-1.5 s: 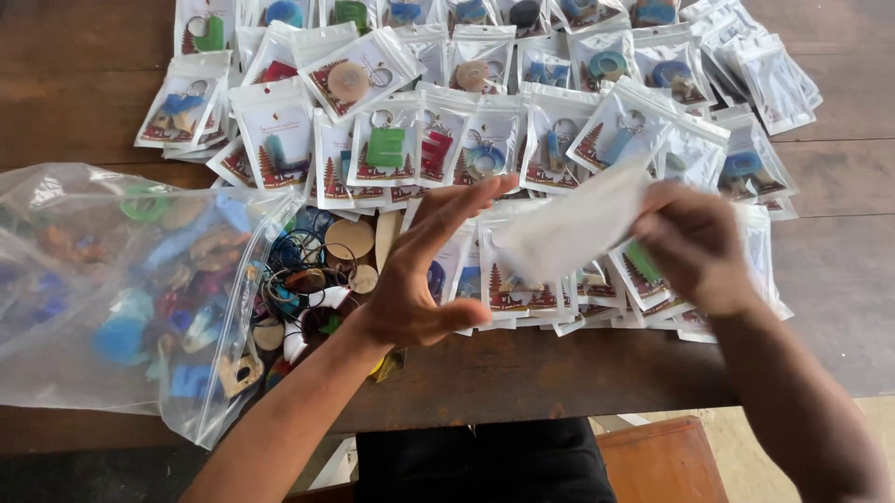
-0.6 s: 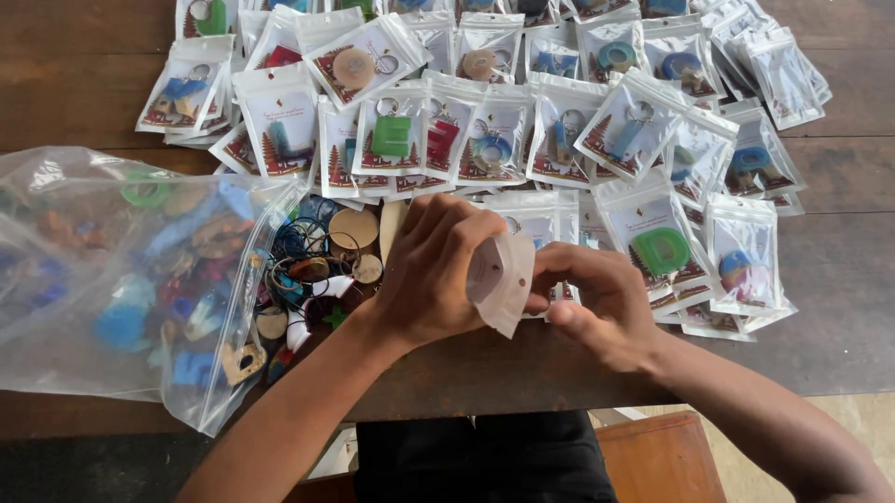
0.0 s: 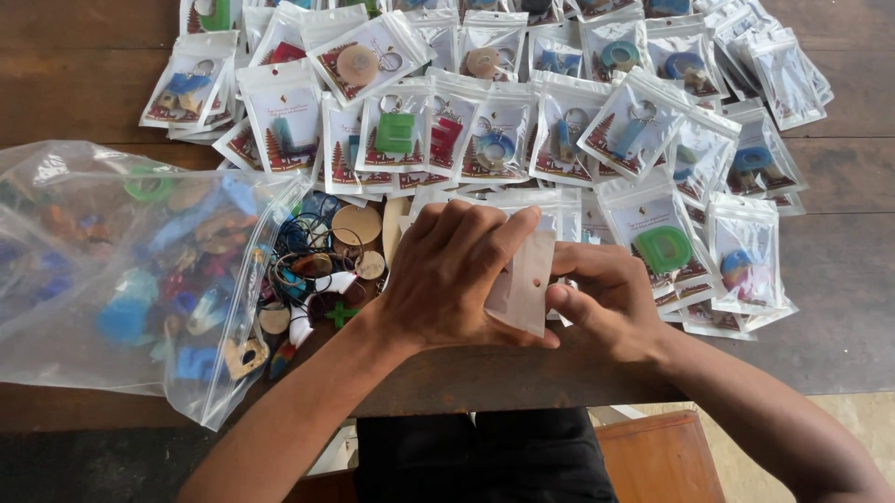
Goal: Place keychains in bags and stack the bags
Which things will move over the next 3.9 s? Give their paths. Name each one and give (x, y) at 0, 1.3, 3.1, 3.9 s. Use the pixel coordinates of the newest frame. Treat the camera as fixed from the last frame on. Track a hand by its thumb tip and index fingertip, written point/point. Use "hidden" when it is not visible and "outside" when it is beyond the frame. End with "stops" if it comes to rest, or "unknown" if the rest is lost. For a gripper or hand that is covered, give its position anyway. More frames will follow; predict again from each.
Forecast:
white zip bag with printed card: (520, 282) (505, 238) (450, 212) (487, 210)
blue resin and wood keychain: hidden hidden (457, 201) (527, 221)
left hand: (561, 352)/(537, 209) (520, 257)/(510, 182) (503, 235)/(469, 168) (519, 253)/(480, 154)
right hand: (550, 290)/(525, 285) (534, 235)/(512, 203) (462, 195)/(460, 170) (537, 217)/(538, 202)

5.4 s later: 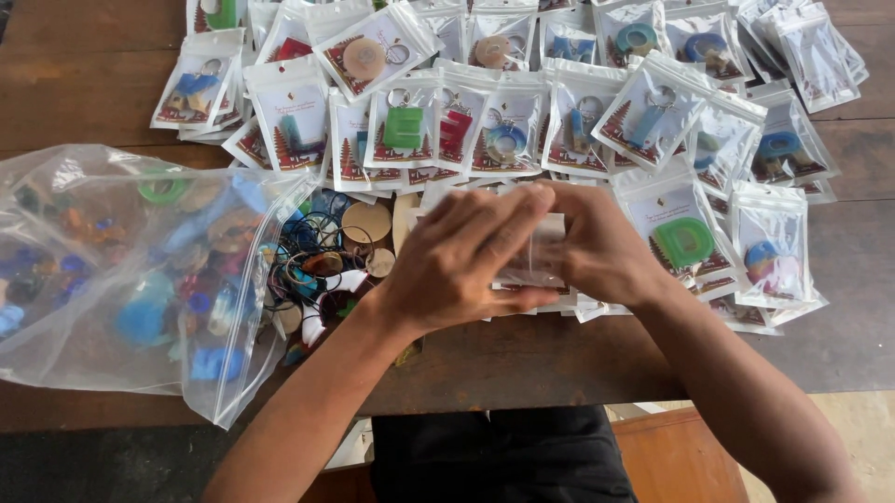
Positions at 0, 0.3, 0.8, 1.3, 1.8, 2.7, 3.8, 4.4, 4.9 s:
white zip bag with printed card: (529, 251) (516, 210) (521, 218) (521, 195) (500, 266) (503, 211) (810, 135) stops
blue resin and wood keychain: hidden (511, 220) (496, 225) (501, 220) (502, 285) (513, 243) (820, 147) (804, 148) (804, 148)
left hand: (559, 291)/(534, 194) (467, 195)/(468, 148) (499, 219)/(505, 197) (473, 195)/(474, 205) (499, 210)/(476, 247) (515, 220)/(502, 218) (468, 187)/(481, 189) (467, 186)/(485, 194) (472, 194)/(490, 199)
right hand: (518, 258)/(507, 225) (534, 229)/(553, 211) (528, 231)/(547, 222) (573, 171)/(563, 167) (524, 212)/(527, 222) (498, 247)/(517, 247) (863, 129)/(857, 130) (884, 88)/(887, 85) (822, 95)/(885, 64)

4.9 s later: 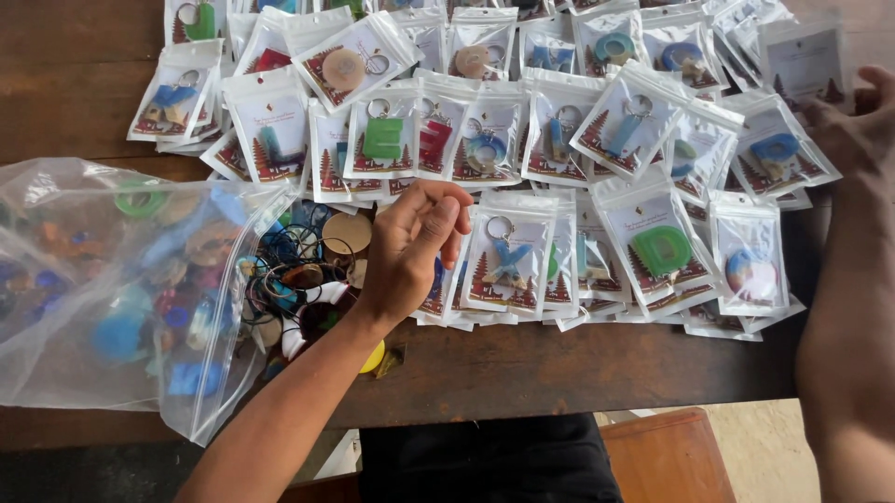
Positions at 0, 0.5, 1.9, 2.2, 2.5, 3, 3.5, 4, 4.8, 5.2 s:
white zip bag with printed card: (807, 70) (876, 33) (504, 247) (516, 277) (514, 274) (506, 262) (513, 259) (506, 256) hidden hidden
left hand: (452, 205)/(471, 210) (451, 206)/(467, 198) (493, 283)/(465, 255) (497, 345)/(520, 237) (514, 344)/(517, 226) (529, 330)/(510, 207) (527, 331)/(512, 204) (523, 323)/(508, 214) (487, 237)/(503, 204) (516, 239)/(505, 195)
right hand: (801, 100)/(861, 69) outside (537, 249)/(524, 238) (551, 259)/(531, 253) (557, 266)/(529, 234) (535, 231)/(536, 254) (553, 234)/(565, 259) (541, 243)/(546, 262) (345, 225)/(324, 226) (339, 218)/(311, 220)

